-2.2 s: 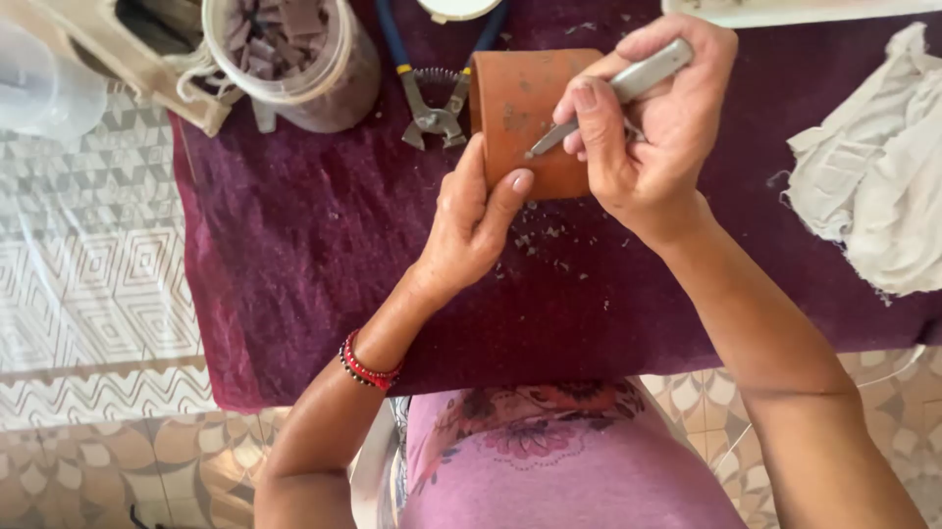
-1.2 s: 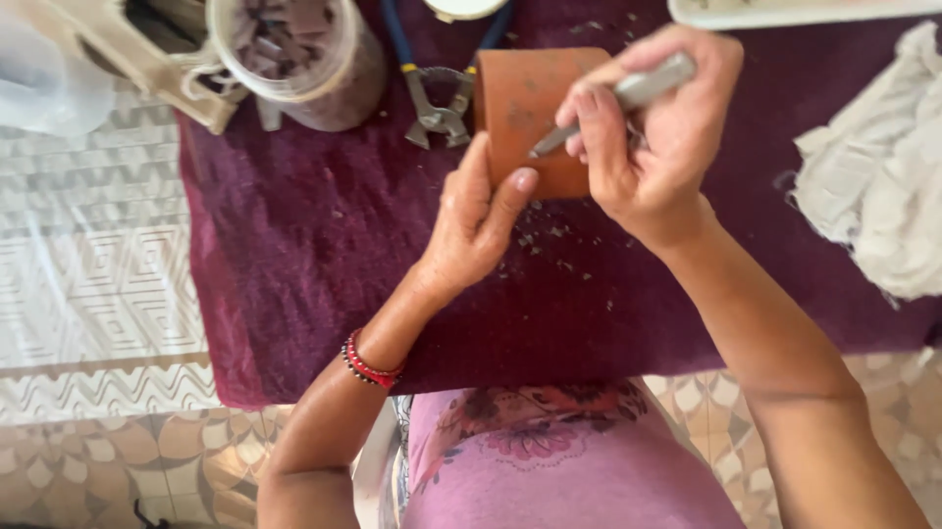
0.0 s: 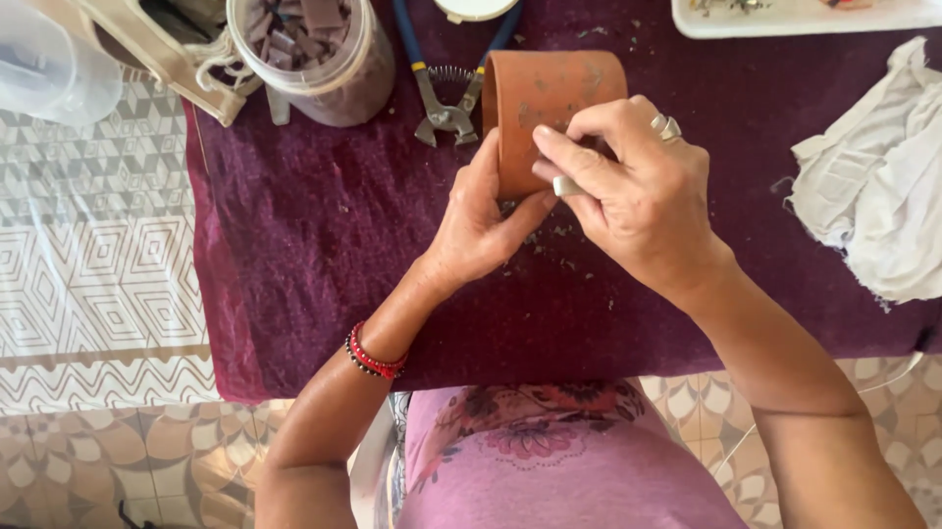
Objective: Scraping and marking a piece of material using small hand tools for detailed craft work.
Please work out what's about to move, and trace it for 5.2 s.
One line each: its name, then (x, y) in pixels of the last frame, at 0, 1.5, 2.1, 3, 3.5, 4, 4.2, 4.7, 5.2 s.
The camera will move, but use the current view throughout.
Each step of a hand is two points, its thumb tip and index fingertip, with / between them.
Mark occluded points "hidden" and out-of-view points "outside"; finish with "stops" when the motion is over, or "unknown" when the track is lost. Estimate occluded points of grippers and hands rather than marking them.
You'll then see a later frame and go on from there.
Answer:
flat metal scraping tool: (564, 182) (563, 217) (565, 218) (556, 195) (588, 170) (663, 159) (643, 193) (599, 253) (695, 149)
left hand: (553, 193)/(542, 134) (546, 195)/(538, 135) (547, 196)/(537, 135) (548, 191)/(538, 157) (553, 198)/(534, 133) (554, 190)/(543, 133) (515, 163)/(545, 131) (519, 149)/(544, 117) (561, 127)/(553, 127)
right hand: (533, 156)/(538, 133) (539, 169)/(540, 156) (537, 161)/(544, 151) (555, 141)/(552, 149) (571, 141)/(580, 133) (611, 137)/(635, 163) (552, 182)/(602, 97) (581, 182)/(560, 180) (650, 89)/(649, 78)

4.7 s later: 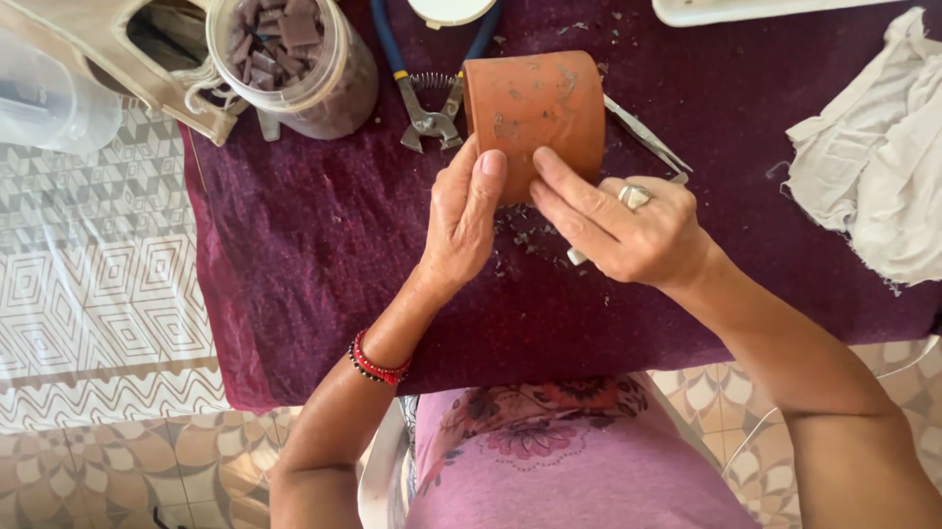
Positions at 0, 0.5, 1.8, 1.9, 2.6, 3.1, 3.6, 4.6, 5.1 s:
flat metal scraping tool: (580, 253) (665, 145) (622, 116) stops
left hand: (494, 155)/(520, 120) (533, 131)/(530, 130) (536, 162)/(488, 126) (530, 166)/(482, 134) (509, 166)/(476, 117) (493, 173)/(478, 104) (510, 158)/(522, 149) (500, 159)/(513, 159) (492, 156)/(498, 141)
right hand: (557, 184)/(537, 182) (615, 88)/(615, 77) (559, 139)/(559, 48) stops

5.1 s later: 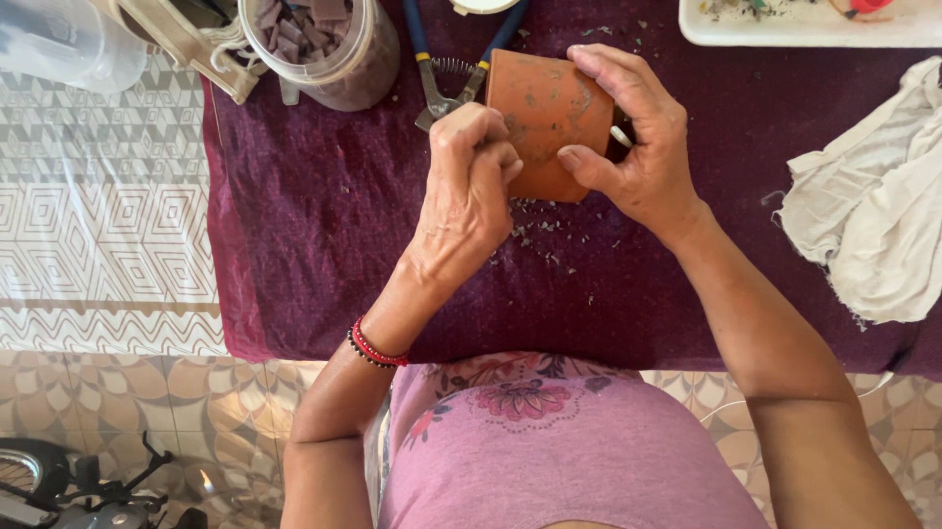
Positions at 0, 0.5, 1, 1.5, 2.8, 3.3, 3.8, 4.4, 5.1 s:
flat metal scraping tool: (621, 137) (622, 138) (621, 138) (635, 114) outside outside outside outside outside
left hand: (495, 154)/(501, 143) (445, 133)/(464, 142) (518, 200)/(518, 102) (526, 178)/(513, 128) (544, 145)/(532, 125) (546, 147)/(527, 136) (542, 142)/(524, 138) (542, 144)/(529, 125) (541, 144)/(530, 123)
right hand: (559, 148)/(577, 57) (562, 150)/(577, 58) (561, 149)/(575, 58) (560, 148)/(595, 27) outside outside outside outside outside

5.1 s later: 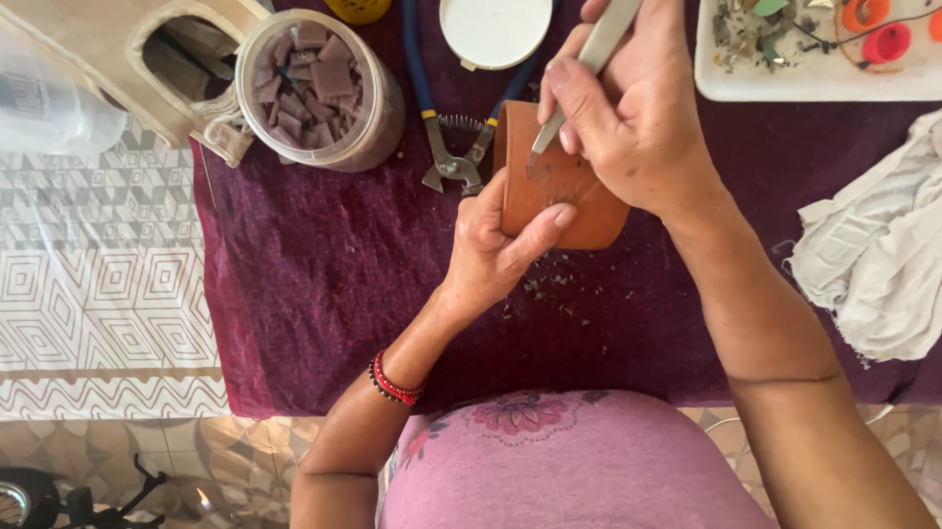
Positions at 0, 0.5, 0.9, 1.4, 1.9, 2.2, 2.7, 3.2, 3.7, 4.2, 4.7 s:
right hand: (554, 58)/(586, 24) (547, 69)/(579, 34) (548, 61)/(579, 34) (549, 53)/(581, 25) (544, 67)/(573, 30) (548, 60)/(579, 28) (552, 54)/(585, 20) (543, 65)/(573, 34) (546, 67)/(577, 34) (537, 65)/(576, 32) (532, 78)/(573, 43)

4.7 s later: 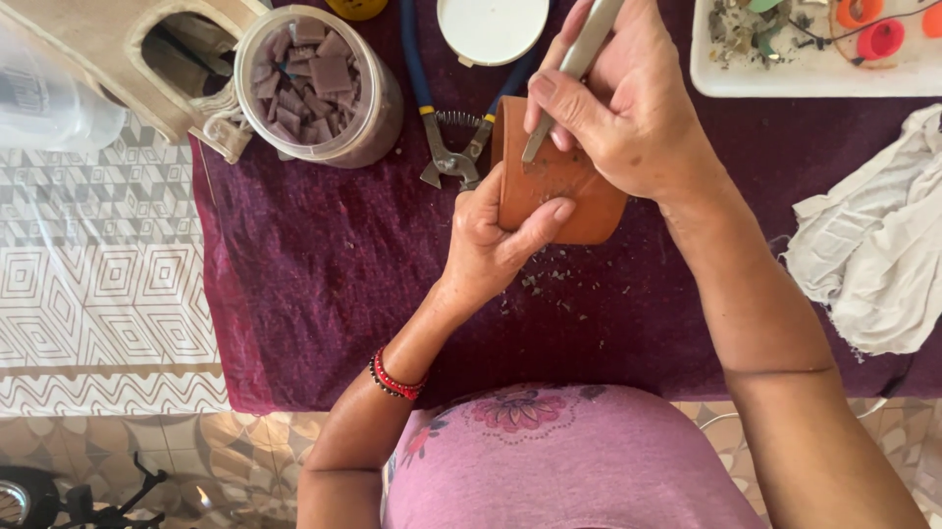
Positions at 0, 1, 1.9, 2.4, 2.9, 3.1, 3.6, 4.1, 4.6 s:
right hand: (529, 73)/(569, 38) (534, 69)/(572, 23) (537, 66)/(573, 32) (543, 61)/(568, 2) (546, 59)/(576, 34) (535, 66)/(568, 23) (538, 66)/(571, 35) (536, 61)/(571, 35) (523, 78)/(562, 39)

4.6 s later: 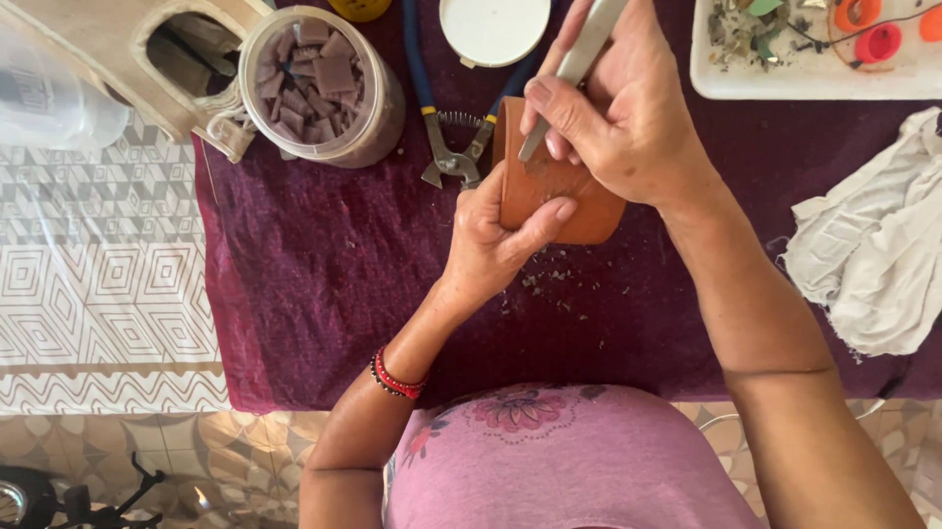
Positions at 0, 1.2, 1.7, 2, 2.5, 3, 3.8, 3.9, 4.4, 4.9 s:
flat metal scraping tool: (571, 73) (582, 61) (575, 68) (576, 63) (575, 65) (583, 59) (579, 66) (576, 69) (593, 55) (588, 68)
right hand: (526, 79)/(564, 40) (541, 58)/(573, 23) (531, 68)/(566, 40) (539, 56)/(576, 32) (538, 61)/(572, 35) (544, 48)/(570, 34) (539, 65)/(573, 39) (533, 75)/(567, 49) (556, 42)/outside (547, 62)/(574, 47)

